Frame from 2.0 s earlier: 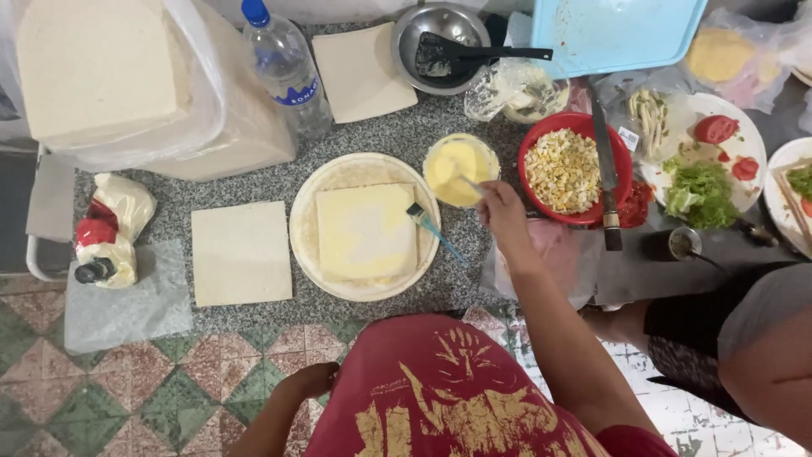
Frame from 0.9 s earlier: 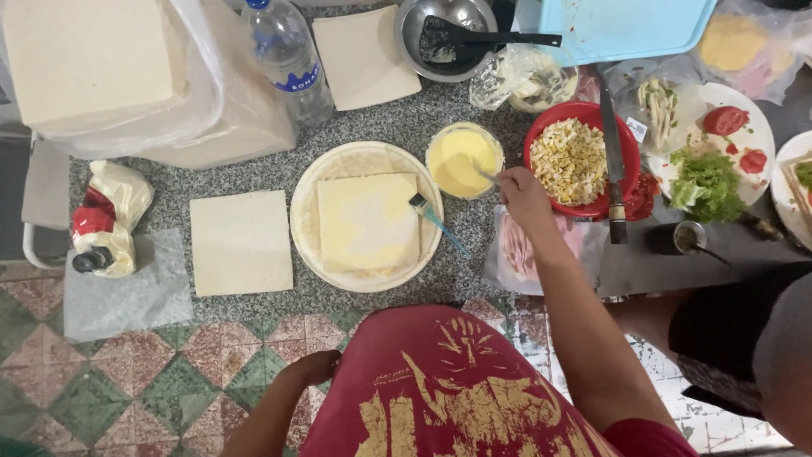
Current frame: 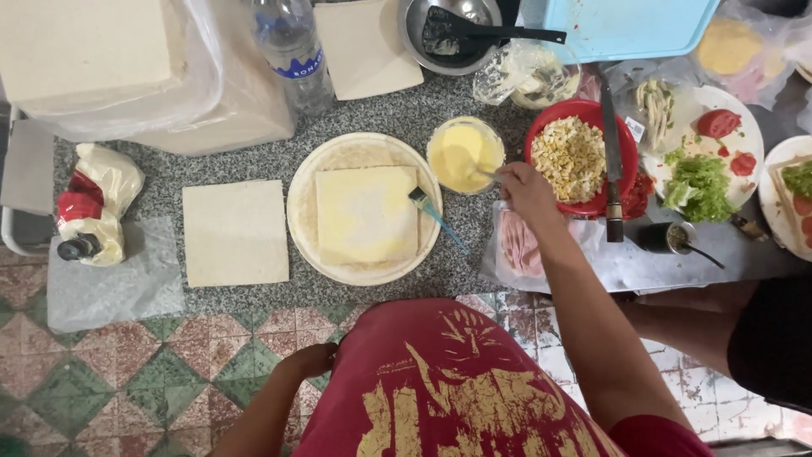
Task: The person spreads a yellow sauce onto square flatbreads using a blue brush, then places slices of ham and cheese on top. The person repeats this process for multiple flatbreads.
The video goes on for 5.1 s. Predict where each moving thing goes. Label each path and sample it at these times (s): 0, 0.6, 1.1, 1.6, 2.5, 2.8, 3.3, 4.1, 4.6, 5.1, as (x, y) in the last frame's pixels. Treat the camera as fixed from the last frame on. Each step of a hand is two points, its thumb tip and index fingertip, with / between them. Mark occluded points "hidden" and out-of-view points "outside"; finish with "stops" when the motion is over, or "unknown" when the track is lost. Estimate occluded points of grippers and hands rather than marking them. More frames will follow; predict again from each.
left hand: (340, 360)/(344, 353) (334, 361)/(338, 355) (336, 361)/(339, 355) (335, 362)/(339, 356) (338, 360)/(341, 355) (340, 360)/(342, 352) (338, 358)/(342, 352) (436, 169)/(437, 171) (478, 190)/(477, 192) (418, 278)/(410, 273)
right hand: (507, 177)/(499, 178) (490, 186)/(483, 187) (486, 177)/(482, 183) (493, 178)/(483, 179) (513, 168)/(506, 172) (510, 174)/(499, 181) (491, 182)/(484, 185) (496, 177)/(488, 173) (510, 170)/(501, 168) (509, 171)/(499, 171)

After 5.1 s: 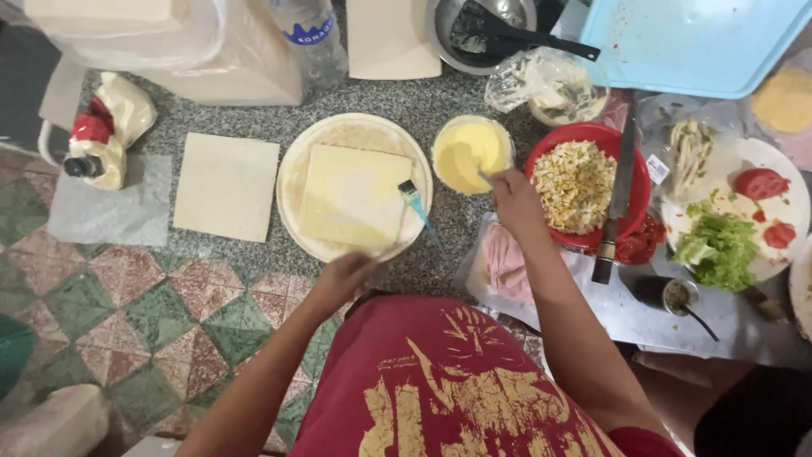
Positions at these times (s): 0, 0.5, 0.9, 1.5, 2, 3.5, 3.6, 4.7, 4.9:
metal spoon: (487, 176) (485, 180) (472, 179) (473, 175) (473, 167) (471, 179) (481, 170) (470, 175) (477, 173)
left hand: (377, 268)/(374, 262) (291, 405)/(289, 403) (289, 324)/(293, 317) (262, 332)/(266, 325) (275, 325)/(278, 318) (273, 315)/(277, 310) stops
right hand: (497, 183)/(489, 181) (499, 187)/(489, 186) (489, 189)/(482, 181) (480, 174)/(489, 182) (484, 178)/(483, 167) (483, 186)/(475, 182) stops

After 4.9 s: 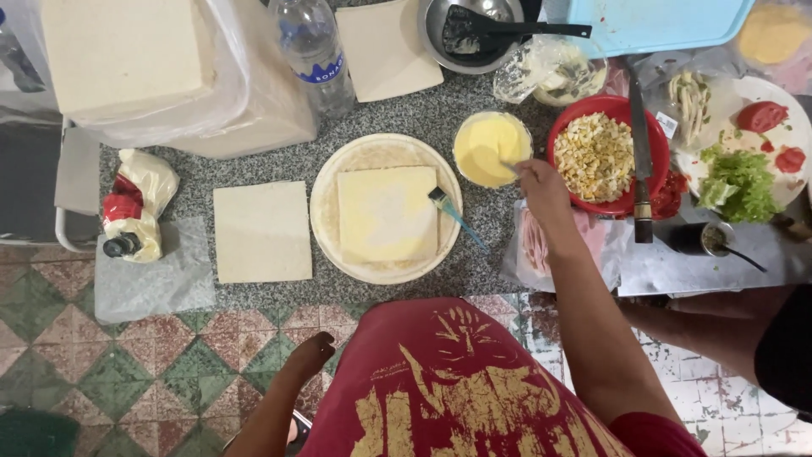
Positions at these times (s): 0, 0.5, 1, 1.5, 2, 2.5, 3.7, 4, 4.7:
metal spoon: (510, 165) (506, 169) (502, 168) (515, 154) (464, 138) (517, 162) (501, 165) (511, 160) (505, 160)
right hand: (526, 173)/(516, 170) (522, 171)/(513, 175) (517, 172)/(507, 170) (528, 159)/(523, 157) (498, 142)/(486, 151) (531, 155)/(532, 160) (519, 169)/(509, 167) (527, 167)/(519, 164) (524, 165)/(515, 163)

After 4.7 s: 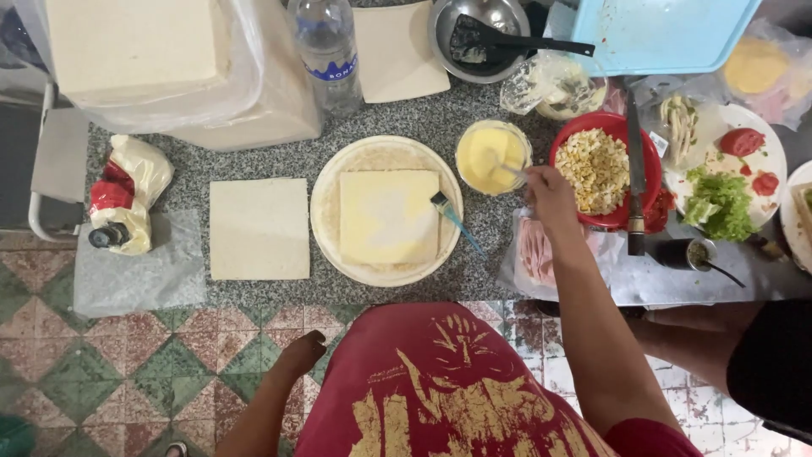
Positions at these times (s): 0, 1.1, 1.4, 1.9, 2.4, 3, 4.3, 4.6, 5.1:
metal spoon: (513, 170) (506, 180) (509, 175) (515, 170) (518, 169) (510, 180) (519, 171) (524, 174) (541, 158)
left hand: (324, 348)/(323, 341) (322, 351)/(321, 344) (323, 351)/(322, 344) (323, 350)/(323, 343) (324, 350)/(324, 343) (324, 351)/(323, 342) (328, 349)/(327, 340) (334, 347)/(333, 338) (349, 346)/(347, 340)
right hand: (531, 176)/(522, 173) (520, 185)/(512, 182) (526, 185)/(519, 177) (532, 176)/(523, 172) (538, 177)/(529, 171) (529, 185)/(521, 181) (535, 180)/(528, 176) (537, 179)/(532, 176) (562, 157)/(556, 157)

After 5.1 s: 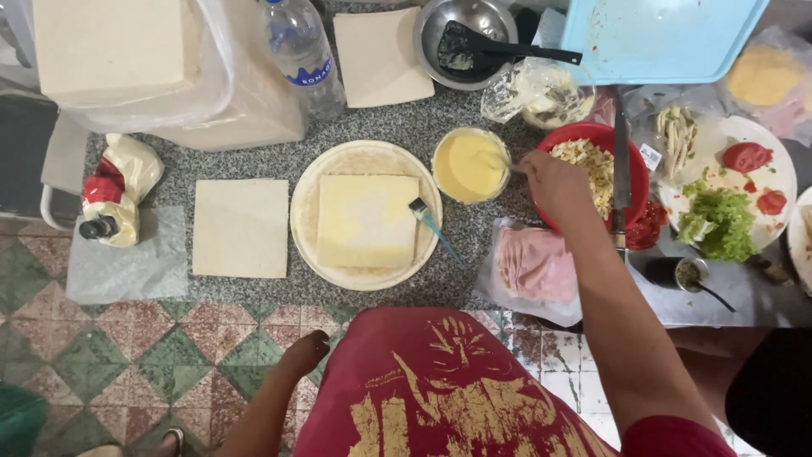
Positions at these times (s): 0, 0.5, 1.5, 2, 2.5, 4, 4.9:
metal spoon: (511, 166) (500, 178) (491, 176) (493, 178) (483, 179) (504, 172) (501, 141)
left hand: (326, 346)/(326, 341) (334, 350)/(335, 343) (321, 347)/(321, 340) (316, 346)/(318, 337) (313, 349)/(314, 340) (309, 348)/(312, 339) (303, 353)/(304, 346)
right hand: (530, 166)/(528, 166) (514, 177)/(505, 177) (503, 184)/(497, 176) (502, 184)/(496, 178) (495, 185)/(487, 182) (512, 183)/(511, 179) (447, 254)/(455, 244)

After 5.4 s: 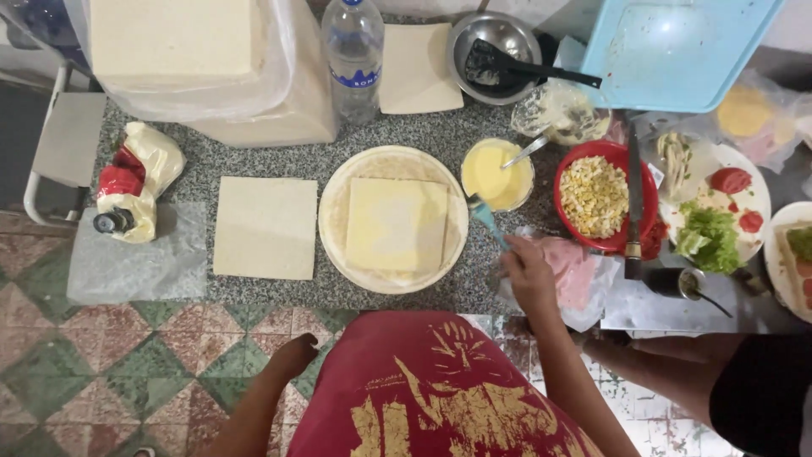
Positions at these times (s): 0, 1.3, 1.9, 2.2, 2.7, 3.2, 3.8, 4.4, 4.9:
blue basting brush: (487, 220) (525, 182) (434, 210) (376, 205) (354, 250) (357, 175) (360, 214) (391, 246) (508, 184)
left hand: (316, 351)/(315, 343) (330, 364)/(328, 356) (335, 390)/(334, 382) (315, 395)/(313, 386) (293, 379)/(291, 371) (274, 369)/(275, 360) (277, 366)/(277, 358) (278, 372)/(279, 361) (285, 361)/(285, 352)
right hand: (506, 255)/(504, 239) (571, 180)/(552, 185) (466, 195)/(459, 203) (389, 177)/(388, 187) (363, 273)/(368, 266) (370, 155)/(372, 165) (372, 239)/(369, 227) (423, 268)/(411, 260) (544, 182)/(532, 183)

